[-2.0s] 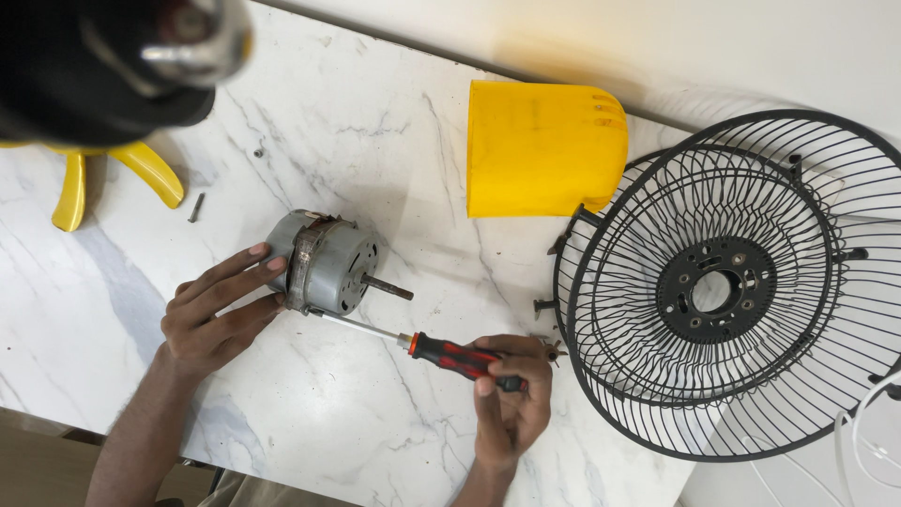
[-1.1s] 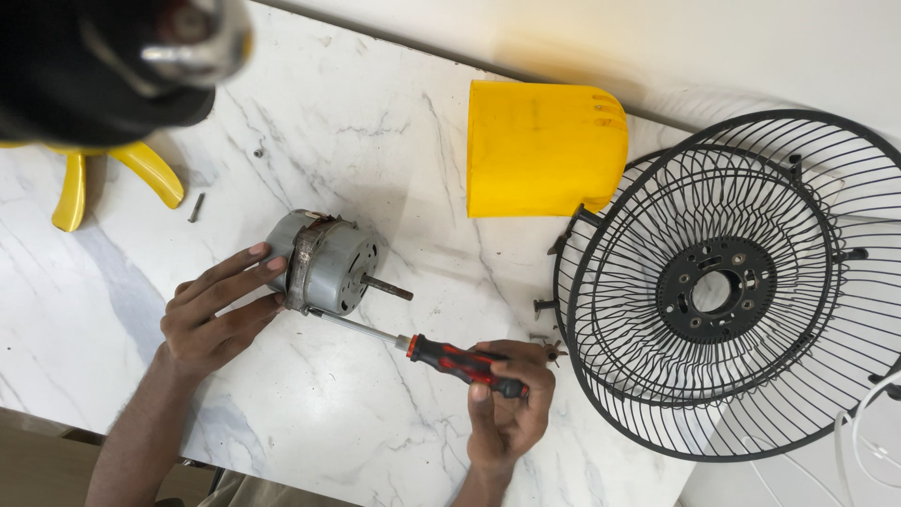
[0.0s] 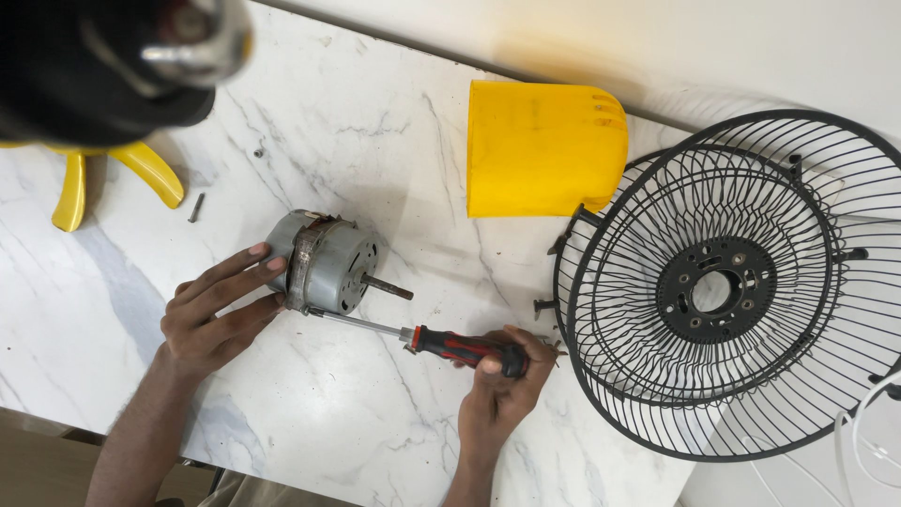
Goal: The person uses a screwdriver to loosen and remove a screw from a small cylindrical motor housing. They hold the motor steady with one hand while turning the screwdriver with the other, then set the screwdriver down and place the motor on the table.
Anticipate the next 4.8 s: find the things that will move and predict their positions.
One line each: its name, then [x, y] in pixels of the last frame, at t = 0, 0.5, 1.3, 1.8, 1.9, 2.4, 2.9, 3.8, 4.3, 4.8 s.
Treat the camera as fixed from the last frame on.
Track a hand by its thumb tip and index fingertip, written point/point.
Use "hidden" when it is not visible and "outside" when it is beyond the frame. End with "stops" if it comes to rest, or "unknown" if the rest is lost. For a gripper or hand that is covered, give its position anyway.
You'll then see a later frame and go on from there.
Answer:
red and black screwdriver: [432, 341] [429, 347] [431, 343] [430, 349] [424, 360] [424, 358] [428, 353] [417, 373] [428, 351] [425, 353]
right hand: [491, 357]/[507, 332] [507, 364]/[505, 341] [507, 356]/[502, 336] [493, 365]/[506, 346] [482, 398]/[499, 369] [471, 398]/[494, 376] [477, 386]/[508, 364] [472, 436]/[486, 401] [477, 385]/[500, 367] [473, 388]/[498, 358]

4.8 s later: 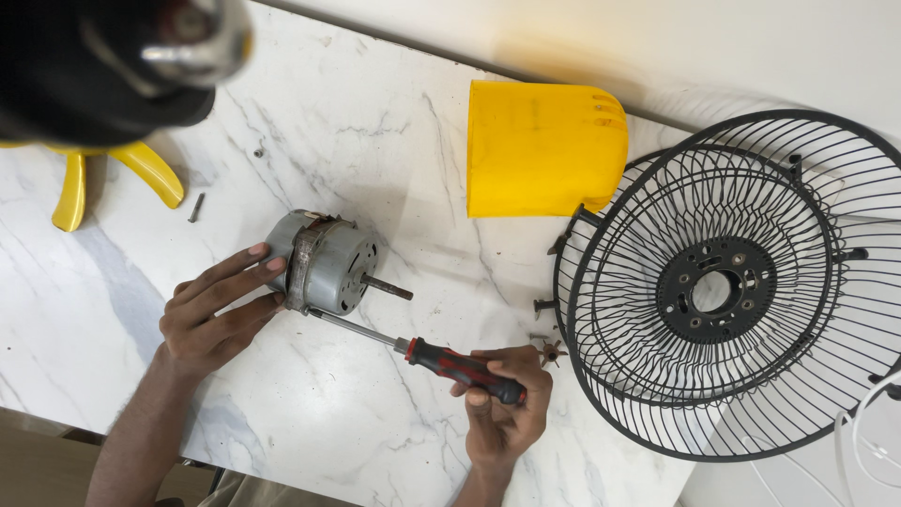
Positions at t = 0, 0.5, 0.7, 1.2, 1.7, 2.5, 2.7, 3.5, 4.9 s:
right hand: [473, 388]/[498, 358] [473, 358]/[497, 339] [467, 385]/[495, 365] [469, 390]/[497, 354] [469, 361]/[499, 340] [471, 365]/[498, 340] [467, 378]/[500, 356] [467, 371]/[497, 347] [462, 384]/[498, 362]

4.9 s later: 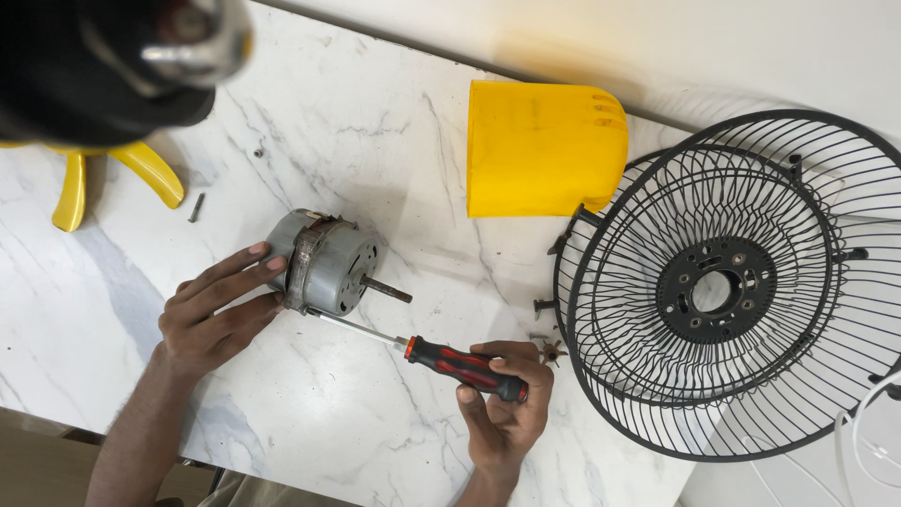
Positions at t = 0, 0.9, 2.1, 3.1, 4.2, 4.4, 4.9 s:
right hand: [462, 384]/[498, 362] [461, 385]/[491, 360] [479, 378]/[503, 350] [485, 363]/[501, 347] [480, 390]/[502, 352] [482, 383]/[497, 357] [472, 411]/[487, 381]

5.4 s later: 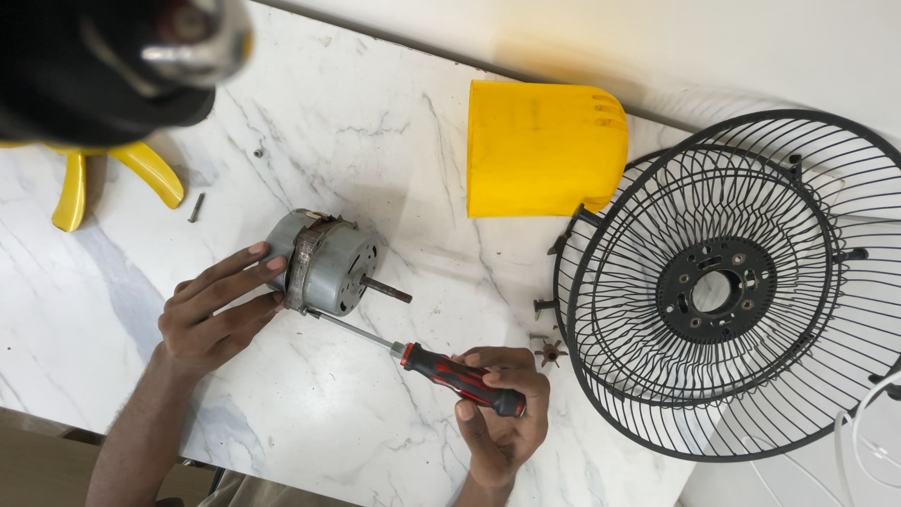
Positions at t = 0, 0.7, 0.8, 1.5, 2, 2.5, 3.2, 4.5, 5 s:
right hand: [465, 401]/[492, 374] [477, 375]/[492, 357] [465, 400]/[487, 375] [469, 371]/[486, 345] [464, 391]/[484, 368] [467, 390]/[491, 365] [466, 368]/[489, 351] [460, 389]/[493, 366] [458, 383]/[487, 362]

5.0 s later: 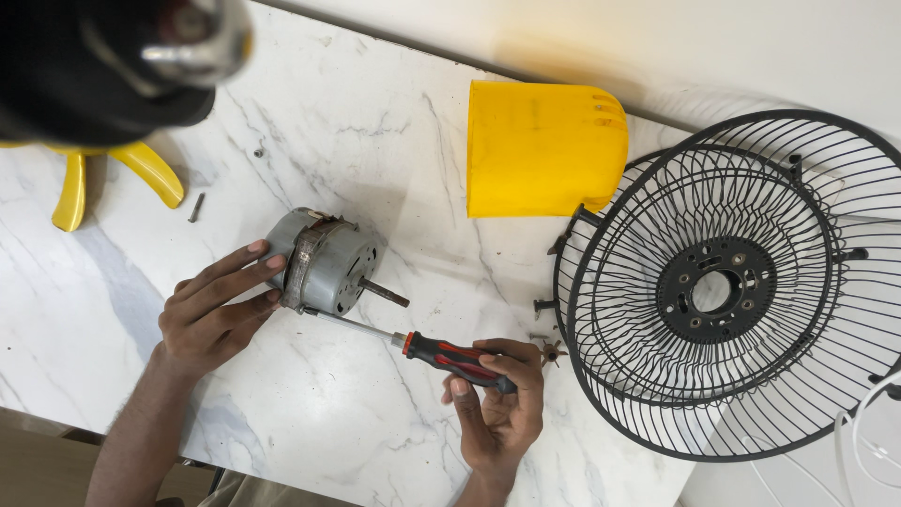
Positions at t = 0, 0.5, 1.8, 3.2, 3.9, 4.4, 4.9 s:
right hand: [458, 383]/[487, 362] [455, 390]/[489, 362] [459, 380]/[490, 356] [464, 384]/[495, 357] [470, 378]/[494, 349] [457, 376]/[493, 351] [458, 363]/[484, 350]

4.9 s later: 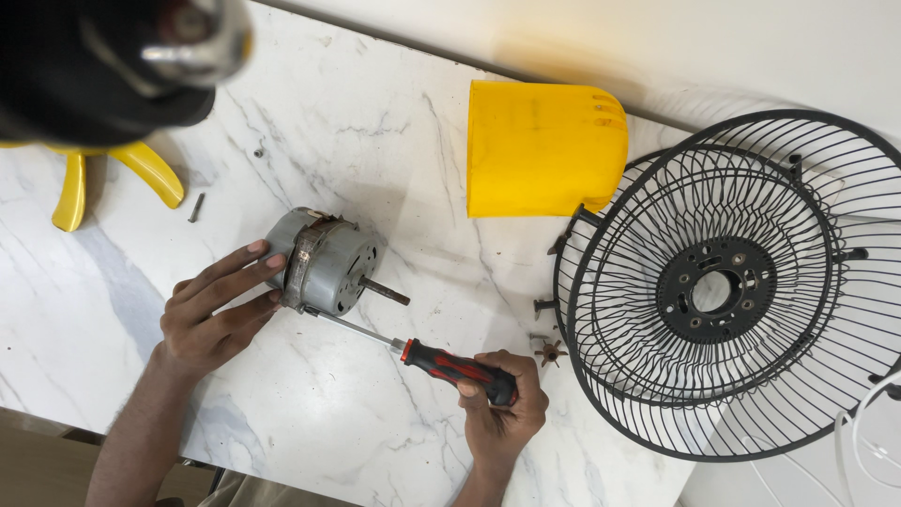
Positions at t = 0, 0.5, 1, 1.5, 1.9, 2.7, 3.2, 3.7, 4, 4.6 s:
right hand: [458, 363]/[483, 350] [456, 373]/[488, 347] [459, 371]/[491, 347] [463, 364]/[487, 347] [458, 367]/[489, 344] [487, 400]/[494, 363] [458, 388]/[489, 364] [465, 413]/[489, 378] [491, 372]/[500, 347] [467, 382]/[491, 360]

